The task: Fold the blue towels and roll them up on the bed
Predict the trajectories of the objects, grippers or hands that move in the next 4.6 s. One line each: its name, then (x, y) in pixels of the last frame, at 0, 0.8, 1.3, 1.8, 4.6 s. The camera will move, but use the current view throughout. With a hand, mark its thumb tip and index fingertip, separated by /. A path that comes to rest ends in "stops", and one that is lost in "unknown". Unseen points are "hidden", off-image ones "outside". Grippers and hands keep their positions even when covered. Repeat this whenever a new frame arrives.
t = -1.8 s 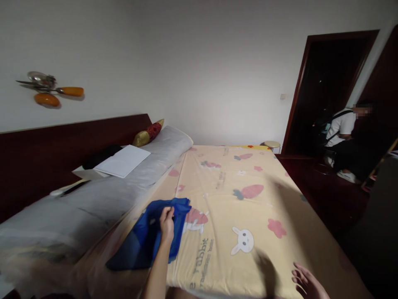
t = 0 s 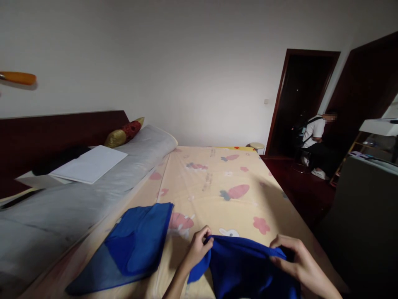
blue towel: (245, 262) (241, 244) (225, 254) (227, 273) (230, 243)
left hand: (212, 238)/(210, 241) (184, 229)/(184, 229) (167, 242)/(161, 243) (159, 256)/(156, 255) (195, 254)/(196, 239)
right hand: (273, 256)/(272, 254) (293, 234)/(287, 229) (300, 235)/(300, 237) (323, 265)/(321, 258) (273, 254)/(273, 242)

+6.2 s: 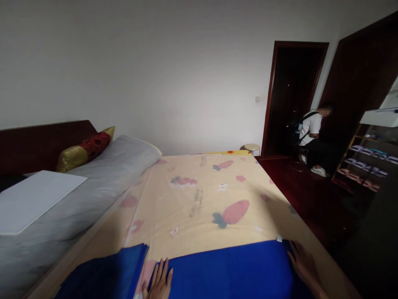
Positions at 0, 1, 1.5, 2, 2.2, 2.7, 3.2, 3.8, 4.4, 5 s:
blue towel: (231, 274) outside outside (235, 291) (237, 287) outside outside (218, 261) outside outside
left hand: (168, 273)/(166, 258) outside (235, 278)/(234, 262) (229, 249)/(229, 246) (233, 246)/(229, 246) (197, 226)/(198, 224) outside (152, 258)/(157, 244) unknown
right hand: (289, 252)/(291, 241) outside/(263, 298) unknown

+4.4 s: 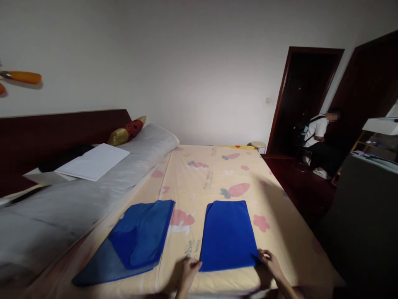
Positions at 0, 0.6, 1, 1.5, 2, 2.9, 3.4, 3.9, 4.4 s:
blue towel: (228, 233) (228, 234) (229, 238) (229, 235) (229, 232) (226, 224) (226, 220) (227, 224) (229, 236)
right hand: (259, 255)/(260, 256) (260, 261)/(262, 265) (262, 268)/(265, 272) (234, 253)/(232, 240) (239, 252)/(241, 238) (227, 235)/(226, 224) (236, 214)/(238, 206) (226, 235)/(224, 227) (242, 257)/(241, 244)

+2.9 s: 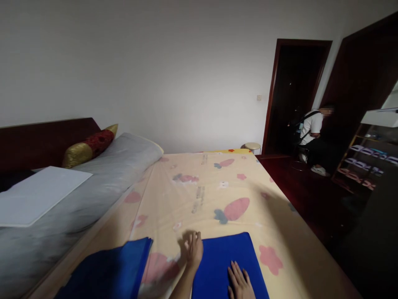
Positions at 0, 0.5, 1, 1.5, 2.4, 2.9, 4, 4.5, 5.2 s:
blue towel: (226, 268) (226, 262) (227, 267) (232, 292) (234, 298) (233, 298) outside outside (232, 297)
left hand: (201, 243)/(204, 235) (209, 256)/(205, 242) (221, 282)/(225, 267) outside outside outside outside outside outside
right hand: (229, 286)/(226, 268) (239, 250)/(240, 236) (228, 286)/(225, 271) outside outside outside outside outside outside

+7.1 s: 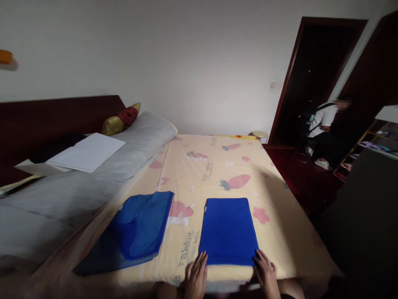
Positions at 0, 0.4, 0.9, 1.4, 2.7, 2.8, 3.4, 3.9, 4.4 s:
left hand: (204, 269)/(209, 255) (198, 257)/(200, 253) (197, 263)/(204, 259) (197, 262)/(203, 258) (212, 259)/(214, 253) (217, 260)/(223, 252) (204, 263)/(212, 248) (200, 259)/(204, 245) (204, 258)/(205, 256)
right hand: (255, 266)/(252, 257) (257, 253)/(256, 254) (262, 262)/(254, 252) (259, 258)/(256, 250) (251, 256)/(246, 252) (240, 259)/(232, 255) (248, 264)/(243, 249) (255, 259)/(254, 245) (251, 257)/(252, 255)

